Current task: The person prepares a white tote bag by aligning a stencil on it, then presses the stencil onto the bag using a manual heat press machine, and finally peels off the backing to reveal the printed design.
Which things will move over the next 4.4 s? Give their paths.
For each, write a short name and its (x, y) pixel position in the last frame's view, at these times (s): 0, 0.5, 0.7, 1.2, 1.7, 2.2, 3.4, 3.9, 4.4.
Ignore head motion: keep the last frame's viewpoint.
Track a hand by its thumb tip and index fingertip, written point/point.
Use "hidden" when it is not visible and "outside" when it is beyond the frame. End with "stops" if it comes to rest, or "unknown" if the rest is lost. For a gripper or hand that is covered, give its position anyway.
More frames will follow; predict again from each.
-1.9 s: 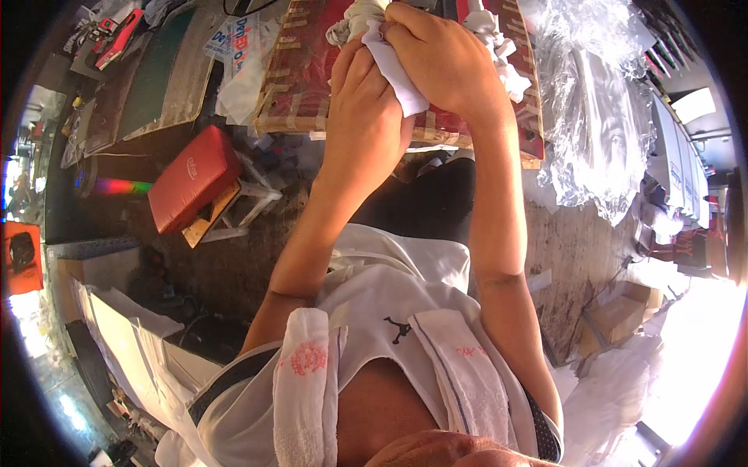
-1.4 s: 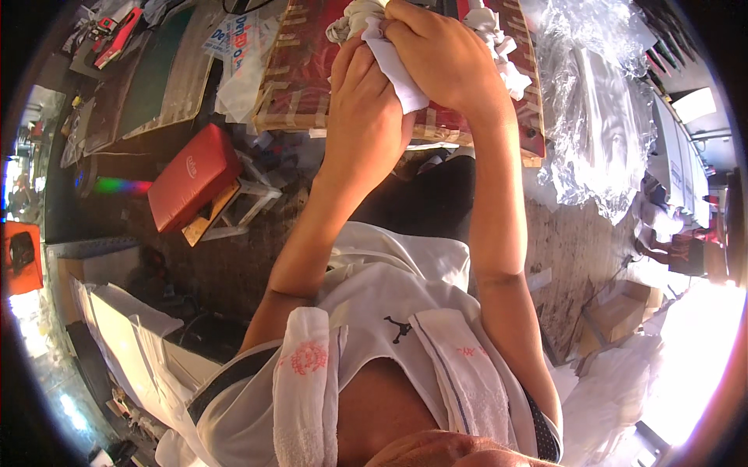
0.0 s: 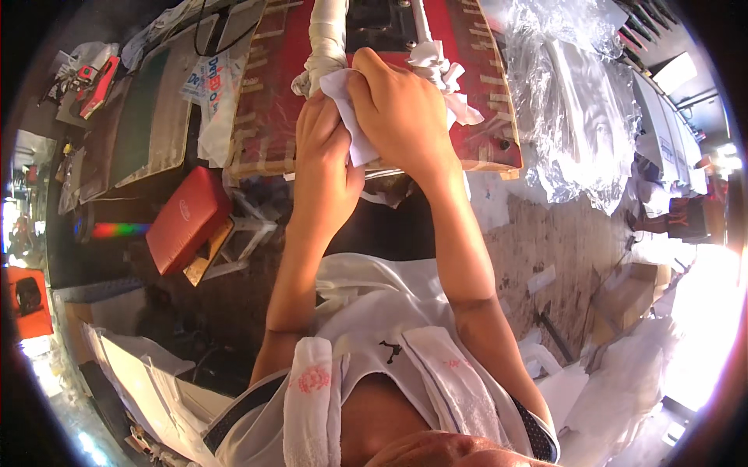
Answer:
red heat press lid with cloth-wrapped handle: (374, 70) (373, 69) (378, 69) (381, 78) (378, 73) (370, 58) (373, 55) (387, 47) (409, 35)
white cloth pad: (348, 114) (343, 111) (344, 110) (335, 98) (329, 85) (355, 69) (387, 60) hidden hidden
left hand: (353, 145)/(357, 107) (345, 148)/(351, 105) (350, 149)/(350, 102) (354, 151)/(352, 107) (369, 152)/(375, 108) (408, 142)/(384, 109) (398, 123)/(376, 98) unknown
right hand: (354, 80)/(366, 80) (351, 79)/(363, 77) (350, 80)/(363, 77) (346, 83)/(360, 77) (344, 81)/(354, 77) (360, 56)/(373, 54) (416, 69)/(408, 57) unknown

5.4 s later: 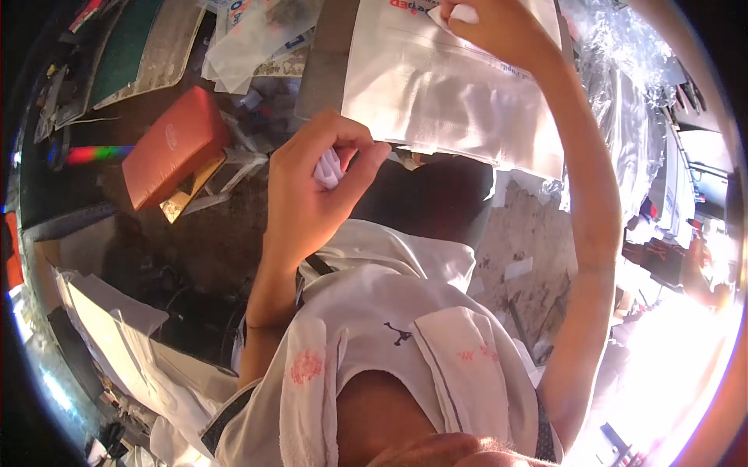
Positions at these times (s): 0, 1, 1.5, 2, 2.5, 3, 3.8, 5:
white cloth pad: (463, 14) outside outside outside outside (643, 126) (571, 224) (484, 2)
crumpled white cloth wad: (327, 169) (312, 158) (347, 89) (348, 94) (351, 92) (361, 76) (343, 76) hidden
translucent backing film strip: (450, 33) (457, 21) (424, 15) (439, 8) (453, 12) (594, 61) (540, 215) hidden
clear backing film remnant: hidden hidden hidden hidden hidden (480, 20) (480, 20) outside
left hand: (381, 148)/(363, 147) (361, 131)/(349, 128) (370, 77)/(373, 56) (372, 83)/(373, 62) (378, 82)/(375, 63) (381, 68)/(382, 36) (377, 74)/(377, 41) outside
right hand: (451, 23)/(454, 13) outside outside outside outside (637, 117)/(638, 102) (568, 216)/(564, 215) outside

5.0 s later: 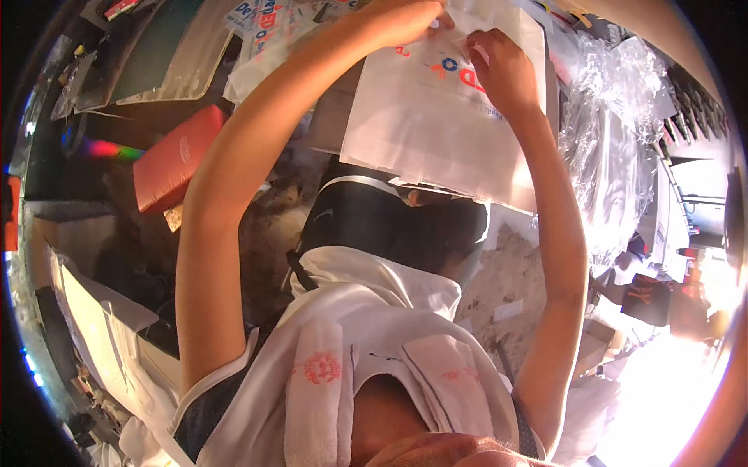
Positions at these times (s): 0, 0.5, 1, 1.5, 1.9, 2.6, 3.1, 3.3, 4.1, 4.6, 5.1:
white cloth pad: (478, 53) (488, 56) (453, 86) (472, 58) (397, 42) (402, 144) (460, 82) (478, 65) (486, 84) (493, 79) (500, 73)
crumpled white cloth wad: hidden hidden hidden hidden hidden (414, 12) (433, 38) hidden hidden hidden (424, 34)
clear backing film remnant: (458, 44) (459, 49) (428, 61) (447, 50) (382, 31) (399, 110) (437, 80) (448, 52) (472, 94) (441, 57) (469, 55)
left hand: (434, 23)/(443, 22) (438, 28)/(449, 26) (432, 24)/(444, 23) (432, 22)/(439, 18) (395, 2)/(417, 11) (412, 16)/(426, 22) (431, 32)/(455, 31) (429, 35)/(447, 35) (433, 34)/(464, 37) (428, 32)/(462, 37) (424, 31)/(446, 29)
right hand: (472, 49)/(471, 44) (474, 57)/(464, 51) (449, 71)/(441, 63) (459, 59)/(452, 51) (389, 42)/(377, 35) (415, 123)/(403, 117) (469, 86)/(457, 76) (474, 68)/(465, 60) (476, 77)/(468, 67) (463, 91)/(453, 81) (495, 67)/(487, 55)

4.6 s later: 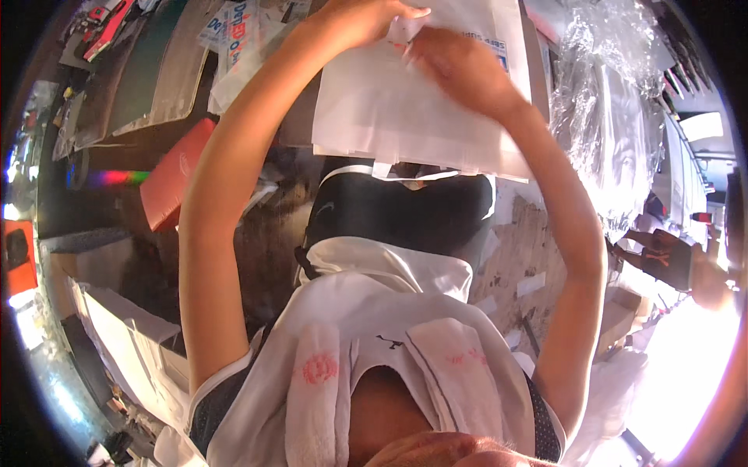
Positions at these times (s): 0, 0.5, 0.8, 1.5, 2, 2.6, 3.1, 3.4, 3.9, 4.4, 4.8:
white cloth pad: (465, 44) (471, 37) (446, 58) (446, 29) (496, 35) (454, 70) (526, 42) (533, 60) hidden hidden hidden
crumpled white cloth wad: hidden (386, 14) hidden hidden hidden hidden hidden (479, 242) (421, 275) (427, 284) (431, 281)
clear backing film remnant: (406, 33) (436, 24) (404, 48) (427, 46) (460, 38) (411, 60) (494, 40) (490, 46) hidden hidden hidden
left hand: (389, 10)/(426, 9) (384, 10)/(407, 4) (379, 9)/(406, 2) (371, 7)/(402, 4) (377, 11)/(406, 4) (372, 15)/(402, 8) (378, 22)/(405, 9) (471, 235)/(509, 229) (424, 279)/(444, 277) (427, 287)/(449, 288) (433, 286)/(450, 287)
right hand: (435, 63)/(421, 54) (465, 32)/(453, 21) (434, 54)/(420, 45) (424, 36)/(414, 32) (464, 40)/(455, 33) (462, 53)/(456, 44) (512, 40)/(510, 34) (521, 56)/(520, 45) (560, 83)/(556, 72) (516, 72)/(539, 78) (511, 68)/(540, 74)

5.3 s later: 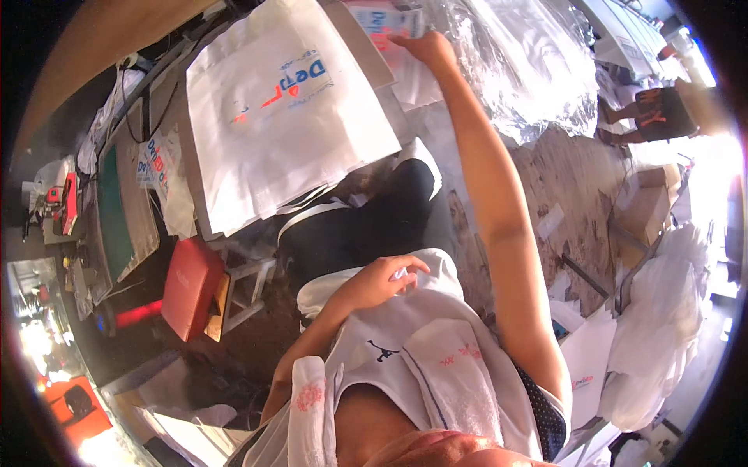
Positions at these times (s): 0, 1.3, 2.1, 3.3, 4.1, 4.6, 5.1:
white cloth pad: hidden hidden (495, 56) (414, 136) (408, 154) (397, 149) (383, 141)
crumpled white cloth wad: (399, 274) (409, 276) (364, 263) (250, 260) (241, 262) (240, 294) (177, 221)
DepEd printed transfer sheet: (390, 28) (381, 29) (423, 22) (282, 228) (287, 241) (228, 272) (219, 167)
left hand: (415, 279)/(426, 271) (425, 284)/(434, 273) (398, 268)/(409, 253) (274, 242)/(277, 229) (260, 245)/(248, 225) (255, 260)/(244, 224) (197, 189)/(205, 178)
right hand: (388, 44)/(418, 49) (389, 44)/(391, 36) (464, 21)/(467, 5) (399, 151)/(369, 140) (402, 191)/(367, 163) (316, 248)/(315, 196) (342, 97)/(342, 88)

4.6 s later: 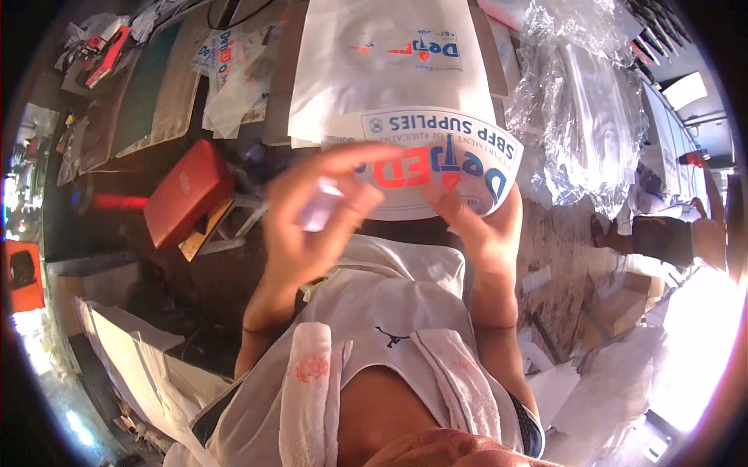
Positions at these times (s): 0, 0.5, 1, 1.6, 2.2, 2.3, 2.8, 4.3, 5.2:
white cloth pad: (499, 149) (507, 137) (497, 102) (487, 75) (483, 70) (483, 70) (483, 71) hidden hidden
crumpled white cloth wad: (319, 208) (258, 107) (318, 56) (323, 68) (320, 66) (320, 66) (320, 65) (315, 65) (305, 63)
DepEd printed transfer sheet: (427, 161) (413, 85) (399, 54) (401, 52) (395, 51) stops
left hand: (359, 179)/(365, 139) (302, 86)/(308, 83) (341, 53)/(334, 31) (344, 68)/(346, 45) (337, 68)/(341, 45) (338, 68)/(341, 45) (338, 65)/(336, 48) (337, 65)/(334, 46) (327, 65)/(326, 48)
right hand: (429, 193)/(438, 150) (496, 88)/(488, 81) (465, 60)/(474, 36) (461, 67)/(462, 51) stops

